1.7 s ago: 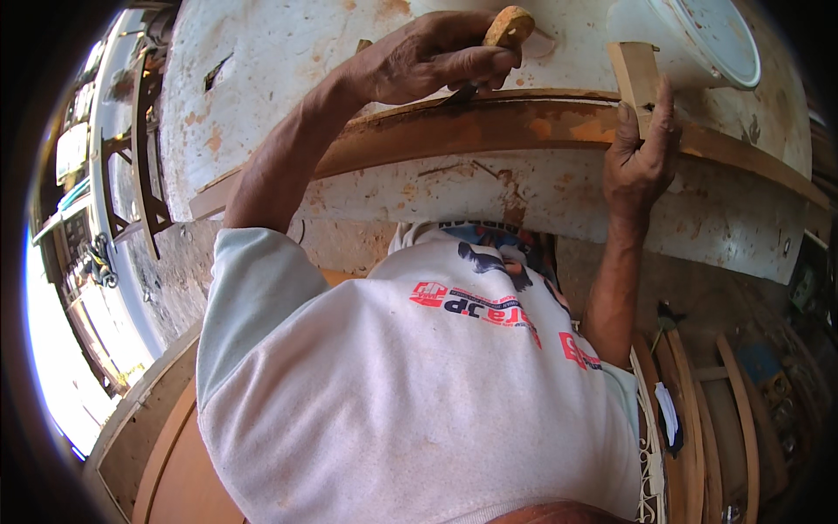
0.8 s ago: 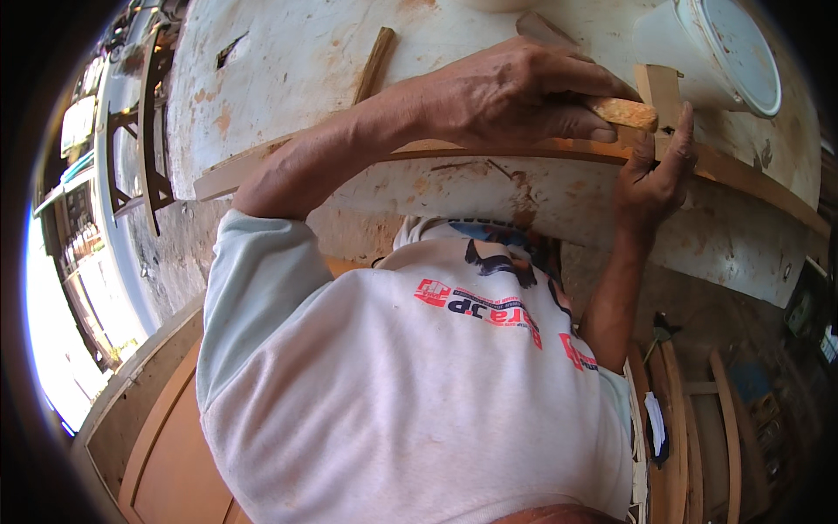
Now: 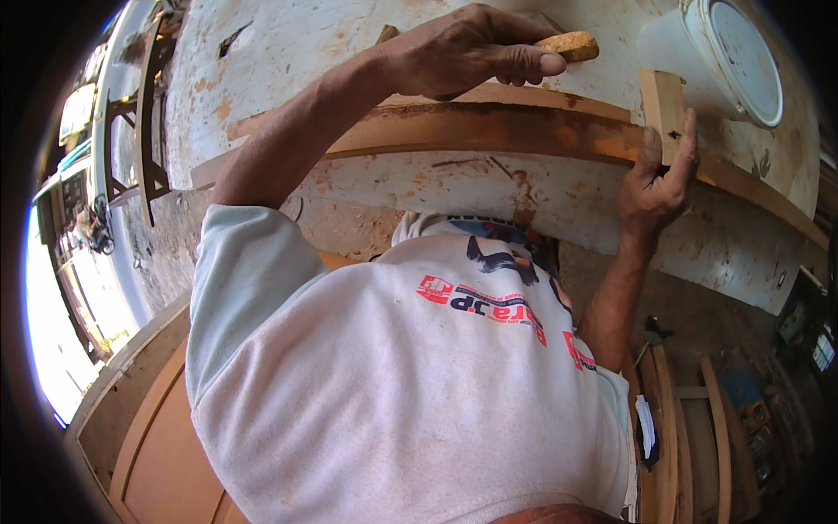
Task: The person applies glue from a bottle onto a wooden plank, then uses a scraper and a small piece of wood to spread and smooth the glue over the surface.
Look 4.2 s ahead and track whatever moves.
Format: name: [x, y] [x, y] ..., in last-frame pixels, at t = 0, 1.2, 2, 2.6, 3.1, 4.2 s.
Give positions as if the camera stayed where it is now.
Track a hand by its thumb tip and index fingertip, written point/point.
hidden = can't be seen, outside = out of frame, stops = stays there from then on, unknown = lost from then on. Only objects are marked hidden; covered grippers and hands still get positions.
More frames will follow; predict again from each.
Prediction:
long wooden plank with orange filler patches: [511, 130] [494, 126] [541, 140] [541, 140] [484, 168] [485, 148]
scraper with wooden handle: [558, 50] [352, 70] [370, 82] [419, 6] stops
small flat wood block: [663, 107] [547, 222] stops
long thin wooden strip: [482, 93] [436, 51] stops
small white glue bottle: hidden hidden [679, 208] [701, 244] [763, 192] [616, 66]
left hand: [561, 59]/[562, 64] [376, 124]/[349, 85] [364, 101]/[352, 78] [317, 180]/[322, 91] [321, 203]/[316, 157] [335, 178]/[335, 136]
right hand: [651, 127]/[691, 113] [608, 176]/[663, 125] [663, 212]/[690, 216] [695, 239]/[696, 237] [744, 181]/[756, 171] [604, 67]/[612, 56]

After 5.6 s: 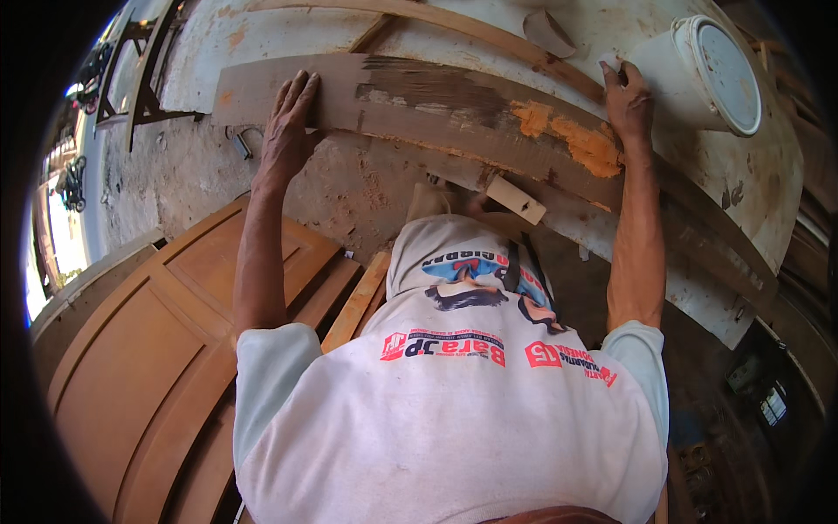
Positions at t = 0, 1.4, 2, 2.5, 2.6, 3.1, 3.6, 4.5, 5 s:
long wooden plank with orange filler patches: [471, 118] [468, 101] [488, 113] stops
small white glue bottle: [619, 69] [482, 117] [487, 114] [498, 121] [505, 122] [508, 125] [512, 128] [517, 129] [529, 133]
left hand: [324, 127]/[318, 72] [293, 25]/[275, 28] [295, 24]/[282, 29] [302, 25]/[288, 30] [303, 26]/[289, 30] [304, 27]/[292, 31] stops
right hand: [601, 64]/[616, 62] [485, 126]/[486, 115] [489, 122]/[491, 111] [501, 128]/[503, 117] [508, 130]/[510, 119] [510, 133]/[512, 122] [516, 136]/[518, 124] [521, 137]/[524, 127] [532, 141]/[535, 131]

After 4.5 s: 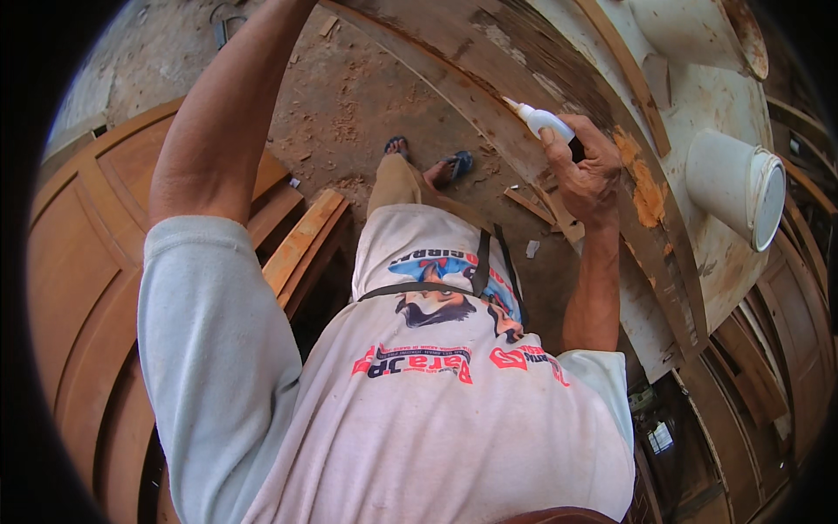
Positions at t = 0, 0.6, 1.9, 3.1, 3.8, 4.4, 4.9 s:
small white glue bottle: [545, 123] [553, 132] [560, 142] [587, 157] [578, 159] [584, 166] [591, 171]
right hand: [547, 132]/[550, 124] [555, 142]/[558, 133] [561, 150]/[565, 142] [585, 165]/[586, 157] [578, 167]/[582, 158] [584, 172]/[587, 164] [592, 176]/[593, 169]

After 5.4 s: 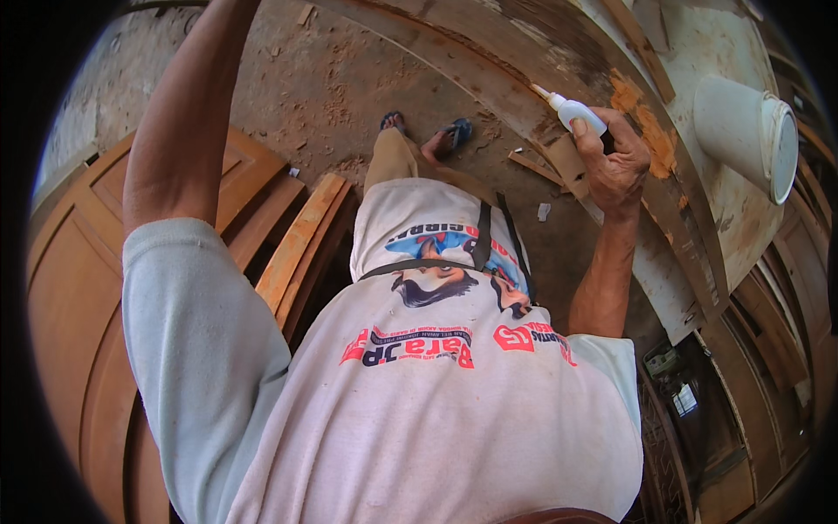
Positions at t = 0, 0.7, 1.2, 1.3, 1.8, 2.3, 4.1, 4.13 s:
small white glue bottle: [577, 115] [583, 120] [594, 131] [592, 128] [591, 129] [590, 131] [595, 143] [595, 143]
right hand: [578, 121]/[581, 114] [584, 126]/[586, 121] [597, 135]/[596, 128] [593, 134]/[593, 126] [591, 133]/[592, 126] [590, 136]/[591, 129] [597, 148]/[597, 141] [597, 148]/[597, 141]

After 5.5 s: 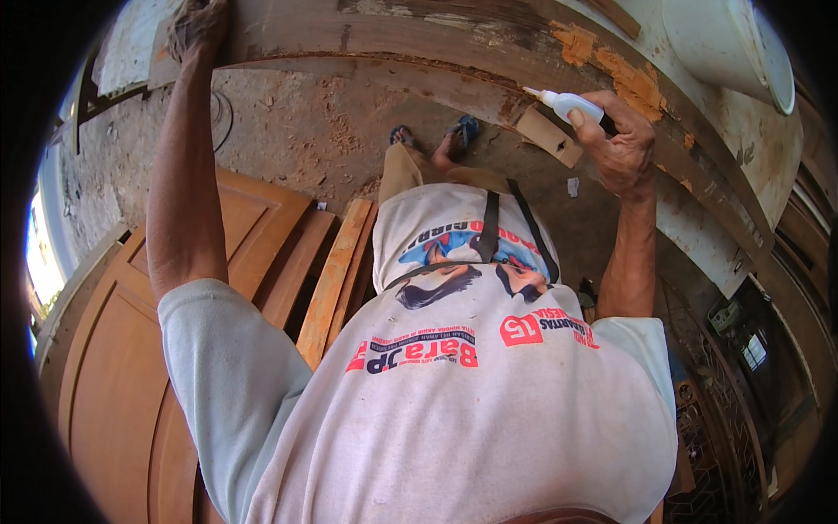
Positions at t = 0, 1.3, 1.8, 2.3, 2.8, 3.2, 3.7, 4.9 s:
small white glue bottle: [572, 107] [594, 114] [591, 116] [593, 117] [598, 119] [597, 121] [624, 124] [605, 129]
right hand: [573, 113]/[573, 106] [594, 118]/[593, 110] [591, 120]/[591, 113] [594, 121]/[594, 116] [599, 122]/[599, 117] [600, 124]/[601, 119] [629, 127]/[624, 123] [606, 134]/[605, 129]

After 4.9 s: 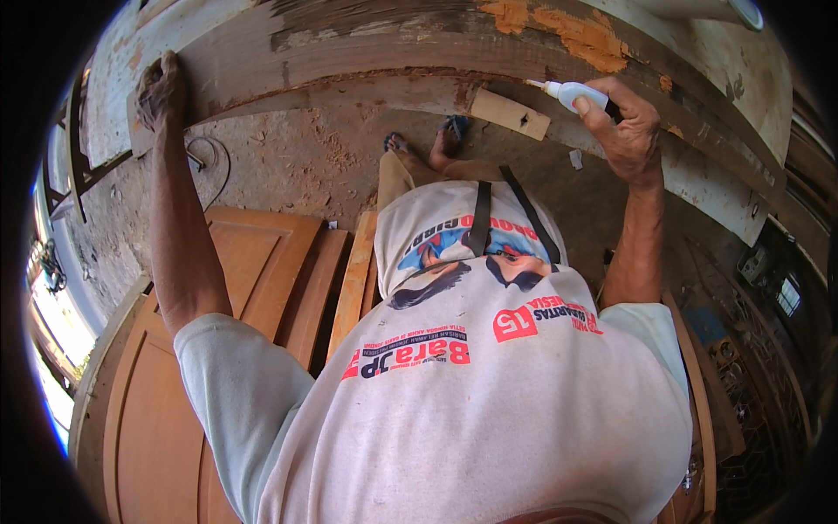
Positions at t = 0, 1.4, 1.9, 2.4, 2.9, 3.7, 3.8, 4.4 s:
long wooden plank with orange filler patches: [419, 37] [411, 37] [416, 31] [400, 35] [412, 27] [398, 23] stops
small white glue bottle: [576, 96] [493, 149] [498, 137] [490, 129] [458, 79] [427, 67] [424, 67] [393, 66]
right hand: [578, 100]/[577, 95] [497, 158]/[490, 148] [506, 142]/[494, 134] [504, 132]/[490, 126] [461, 85]/[459, 77] [428, 74]/[432, 67] [424, 74]/[430, 68] [394, 74]/[398, 66]

